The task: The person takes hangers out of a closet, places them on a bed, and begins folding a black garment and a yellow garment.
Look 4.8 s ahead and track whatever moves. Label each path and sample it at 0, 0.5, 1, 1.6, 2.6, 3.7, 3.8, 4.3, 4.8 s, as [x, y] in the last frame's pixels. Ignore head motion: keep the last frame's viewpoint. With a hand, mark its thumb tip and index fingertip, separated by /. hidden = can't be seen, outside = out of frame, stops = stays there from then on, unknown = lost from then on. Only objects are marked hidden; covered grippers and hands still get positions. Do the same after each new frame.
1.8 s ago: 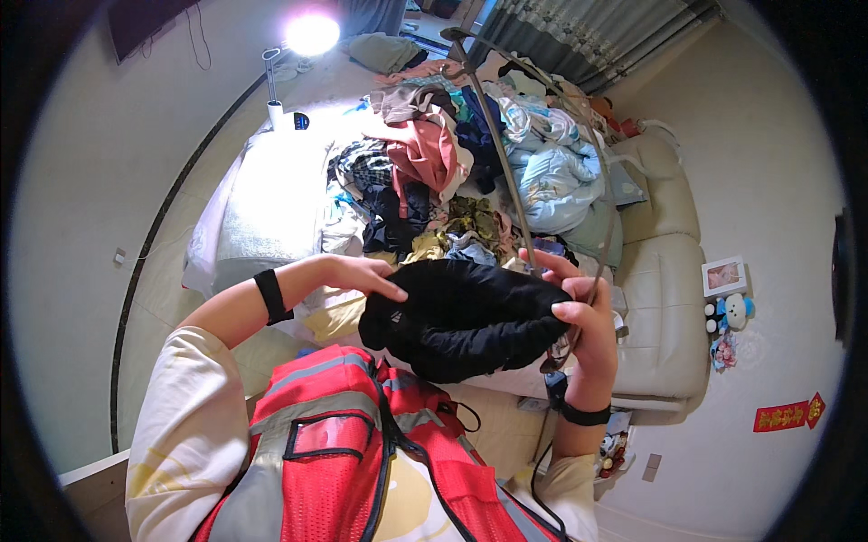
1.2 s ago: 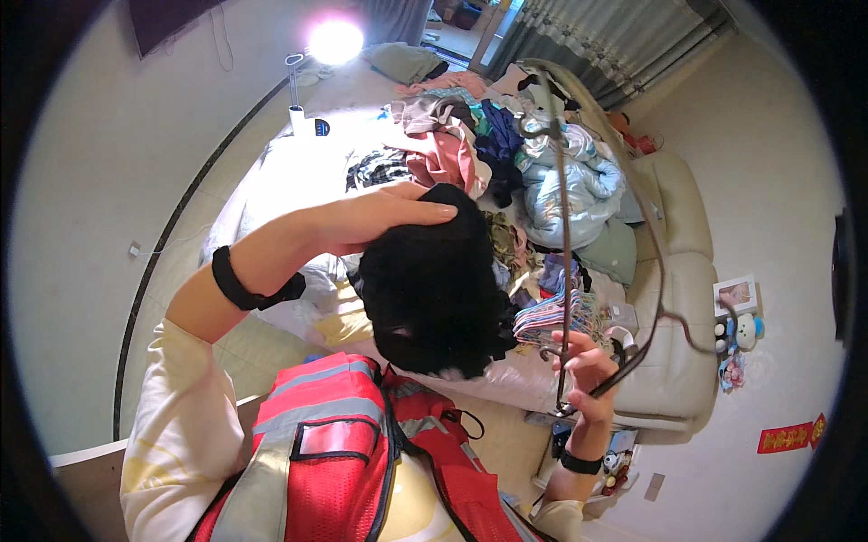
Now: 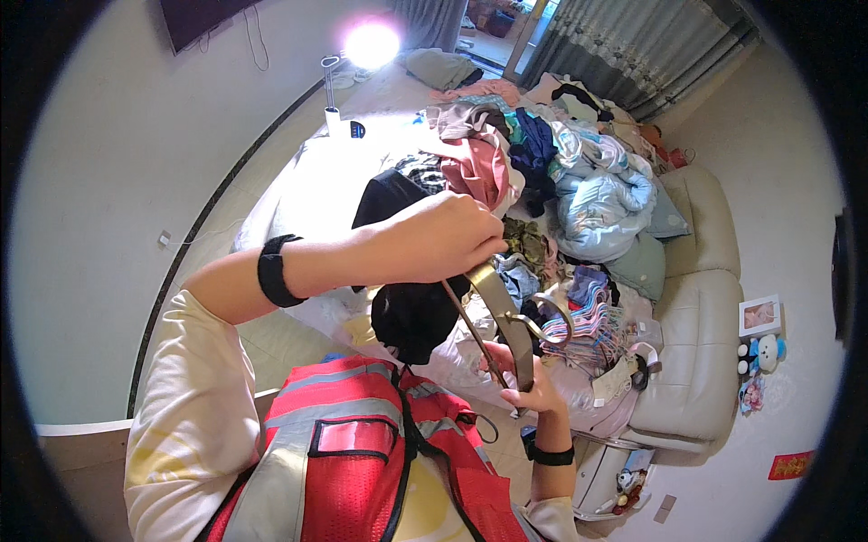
black shorts with white stripes: [410, 301] [402, 182] [447, 276] [439, 284] [434, 279] [444, 300] [443, 300] [443, 297] [461, 308]
brass metal hanger: [505, 318] [524, 321] [539, 316] [573, 276] [477, 200] [471, 255] [470, 255] [485, 271] [531, 262]
left hand: [492, 246]/[481, 244] [476, 294]/[524, 266] [451, 252]/[489, 224] [494, 222]/[534, 204] [359, 169]/[389, 140] [374, 245]/[399, 222] [374, 244]/[397, 221] [398, 261]/[433, 237] [355, 246]/[369, 213]
right hand: [501, 396]/[490, 348] [508, 396]/[493, 339] [523, 401]/[507, 340] [596, 356]/[516, 327] [566, 350]/[580, 356] [568, 314]/[593, 286] [575, 307]/[599, 278] [532, 312]/[553, 283] [594, 318]/[610, 295]

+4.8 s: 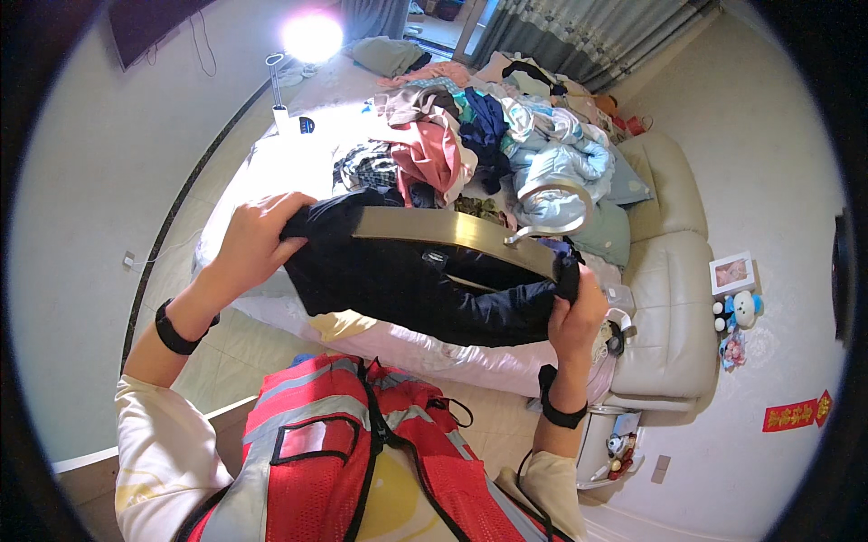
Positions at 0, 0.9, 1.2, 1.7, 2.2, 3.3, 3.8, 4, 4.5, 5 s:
black shorts with white stripes: [414, 291] [419, 319] [413, 302] [400, 304] [404, 296] [424, 302] [355, 300] [362, 305] [393, 314] [377, 323]
brass metal hanger: [481, 237] [461, 261] [460, 254] [452, 272] [443, 250] [425, 243] [405, 267] [408, 257] [431, 261] [407, 272]
left hand: [301, 241]/[311, 206] [331, 303]/[311, 271] [319, 239]/[296, 246] [289, 198]/[292, 238] [338, 231]/[328, 230] [397, 302]/[413, 287] [458, 339]/[449, 332] [447, 353]/[441, 340] [331, 313]/[309, 268] [344, 305]/[318, 275]
right hand: [555, 288]/[569, 264] [540, 294]/[553, 270] [535, 298]/[545, 271] [514, 300]/[524, 272] [505, 284]/[516, 265] [496, 283]/[510, 268] [470, 295]/[480, 279] [477, 291]/[485, 276] [507, 293]/[511, 270] [482, 292]/[485, 263]

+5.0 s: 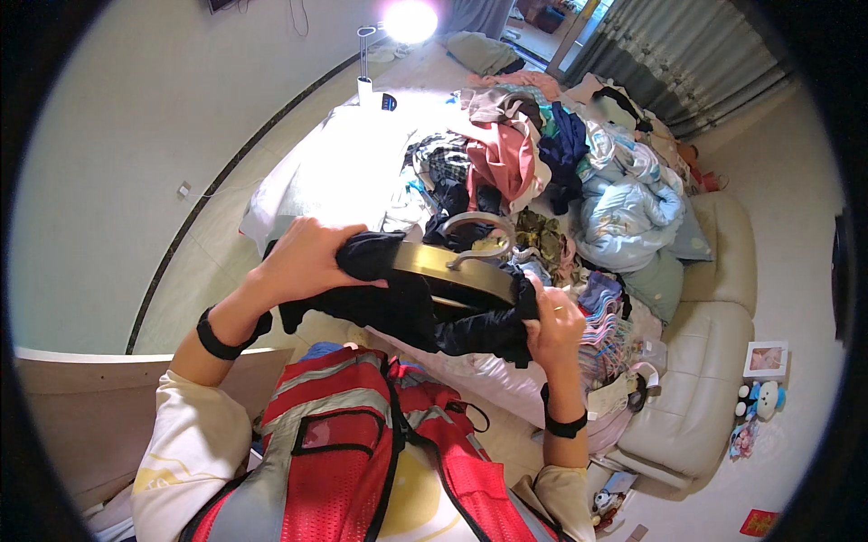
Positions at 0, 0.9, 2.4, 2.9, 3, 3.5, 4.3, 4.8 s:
black shorts with white stripes: [407, 312] [360, 254] [322, 148] [299, 165] [300, 176] [292, 226] [331, 206] [339, 201]
brass metal hanger: [452, 268] [364, 205] [322, 127] [294, 115] [288, 122] [276, 158] [357, 157] [376, 148]
left hand: [379, 285]/[361, 248] [281, 216]/[271, 193] [275, 181]/[280, 160] [299, 170]/[298, 137] [289, 172]/[283, 144] [245, 231]/[245, 209] [271, 213]/[270, 209] [274, 215]/[275, 213]
right hand: [523, 310]/[533, 281] [432, 228]/[448, 215] [326, 194]/[342, 166] [300, 176]/[312, 148] [310, 172]/[316, 154] [340, 187]/[336, 166] [403, 176]/[396, 165] [416, 173]/[414, 165]

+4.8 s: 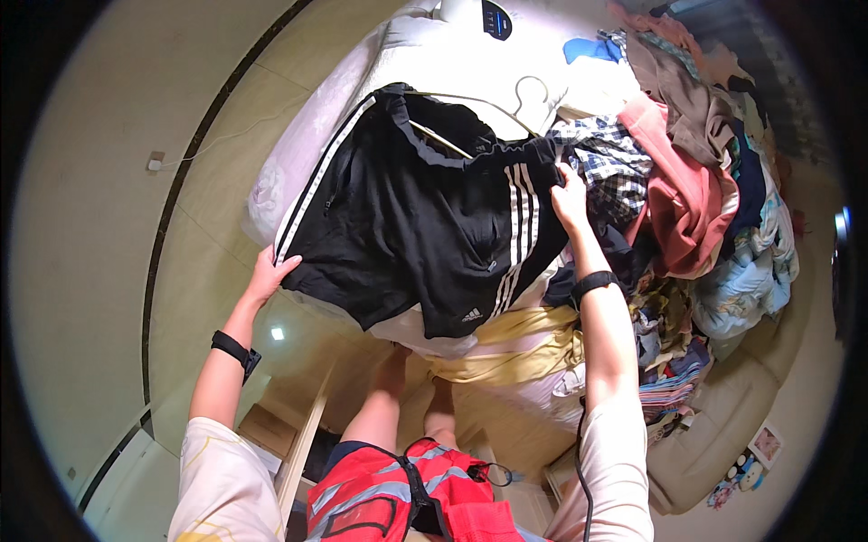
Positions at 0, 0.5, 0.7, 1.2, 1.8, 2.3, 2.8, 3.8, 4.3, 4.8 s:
black shorts with white stripes: [414, 217] [411, 223] [415, 225] [438, 219] stops
left hand: [298, 258]/[297, 245] [287, 267]/[290, 267] [275, 264]/[277, 265] [292, 271]/[297, 277] [389, 313]/[393, 309] [481, 383]/[481, 384] [497, 409]/[496, 409] [522, 420]/[520, 420] stops
right hand: [556, 188]/[550, 167] [464, 256]/[480, 226] [456, 267]/[480, 234] [486, 344]/[500, 324] [554, 390]/[560, 383] [602, 412]/[602, 412] [616, 401]/[624, 397] [613, 402]/[621, 398] [623, 392]/[621, 392] [627, 396]/[622, 396]

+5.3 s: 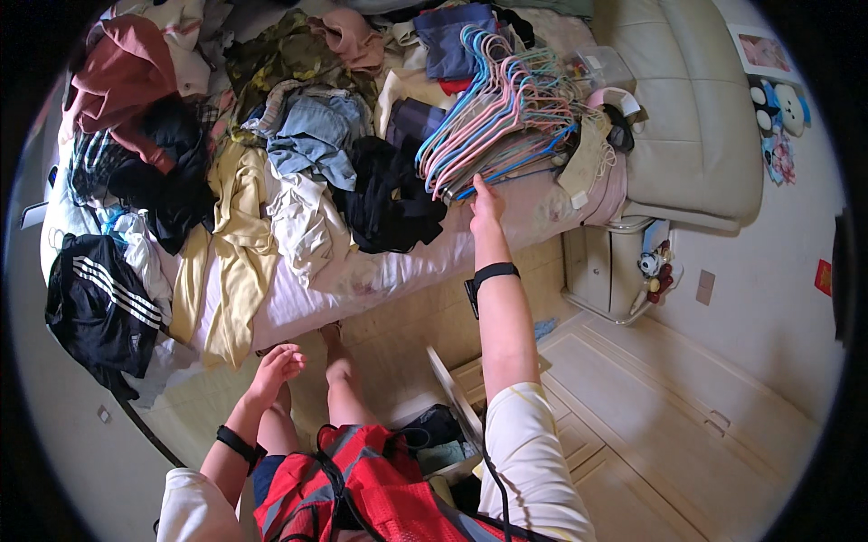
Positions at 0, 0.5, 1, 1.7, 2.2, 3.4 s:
blue wire hanger: [522, 160] [564, 187] [512, 202] [194, 321] [195, 254] [135, 230]
yellow garment: [233, 248] [233, 248] [233, 248] [233, 248] [233, 248] [197, 316]
left hand: [288, 351]/[296, 350] [291, 350]/[299, 348] [275, 362]/[283, 357] [245, 366]/[256, 352] [238, 390]/[245, 381] [196, 408]/[202, 393]
right hand: [476, 174]/[476, 183] [520, 208]/[517, 214] [448, 256]/[454, 245] [280, 288]/[264, 273] [268, 253]/[262, 225] [247, 339]/[233, 318]

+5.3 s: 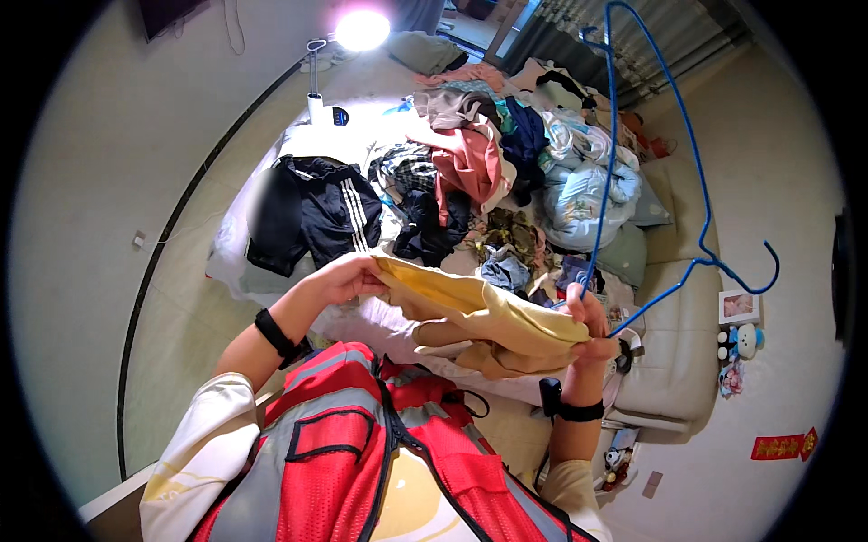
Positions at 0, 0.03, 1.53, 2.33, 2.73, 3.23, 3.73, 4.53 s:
blue wire hanger: [658, 196] [660, 202] [608, 241] [530, 203] [530, 209] [493, 207] [526, 220] [473, 216]
yellow garment: [488, 318] [488, 316] [450, 317] [462, 346] [457, 333] [457, 316] [450, 322] [445, 321]
left hand: [377, 271]/[390, 270] [374, 268]/[388, 266] [463, 283]/[482, 297] [454, 330]/[447, 344] [440, 293]/[441, 308] [474, 326]/[476, 300] [404, 306]/[409, 285] [434, 314]/[455, 302]
right hand: [583, 347]/[582, 312] [583, 348]/[584, 314] [493, 344]/[511, 307] [530, 327]/[501, 312] [508, 345]/[488, 310] [478, 320]/[466, 289] [502, 327]/[482, 295] [465, 309]/[475, 283]

